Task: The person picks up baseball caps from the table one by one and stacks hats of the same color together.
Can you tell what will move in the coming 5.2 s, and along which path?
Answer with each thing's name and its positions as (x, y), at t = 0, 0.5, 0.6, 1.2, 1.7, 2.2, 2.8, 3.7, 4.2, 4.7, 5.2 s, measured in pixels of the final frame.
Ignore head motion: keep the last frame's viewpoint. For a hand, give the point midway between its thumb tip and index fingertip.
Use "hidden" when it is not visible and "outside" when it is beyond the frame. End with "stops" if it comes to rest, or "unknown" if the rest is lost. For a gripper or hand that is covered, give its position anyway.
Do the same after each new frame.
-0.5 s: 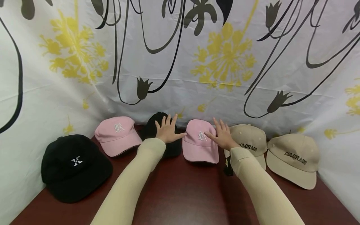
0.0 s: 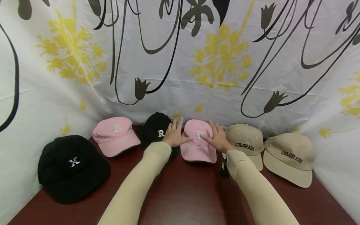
pink cap with white letter R: (198, 141) (198, 141) (198, 141) (198, 141) (199, 141) (200, 140) (201, 137) (199, 136) (200, 136) (201, 144) (200, 155)
left hand: (190, 128) (195, 133) (195, 134) (195, 136) (195, 137) (196, 136) (197, 132) (195, 130) (195, 131) (196, 137) (194, 148)
right hand: (210, 128) (210, 132) (210, 133) (209, 137) (209, 137) (209, 136) (210, 134) (211, 132) (212, 133) (214, 139) (213, 149)

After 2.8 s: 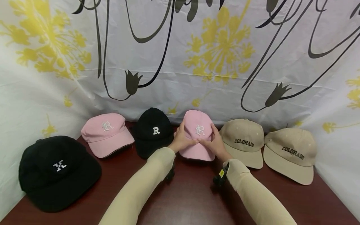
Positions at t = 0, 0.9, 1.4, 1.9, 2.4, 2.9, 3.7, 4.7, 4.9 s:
pink cap with white letter R: (198, 135) (197, 134) (197, 135) (199, 143) (197, 155) (195, 170) (197, 187) stops
left hand: (194, 130) (192, 127) (192, 129) (193, 136) (191, 148) (187, 162) (187, 180) (185, 183) (184, 181)
right hand: (209, 131) (209, 129) (210, 131) (212, 138) (211, 149) (210, 164) (212, 180) (213, 182) (215, 179)

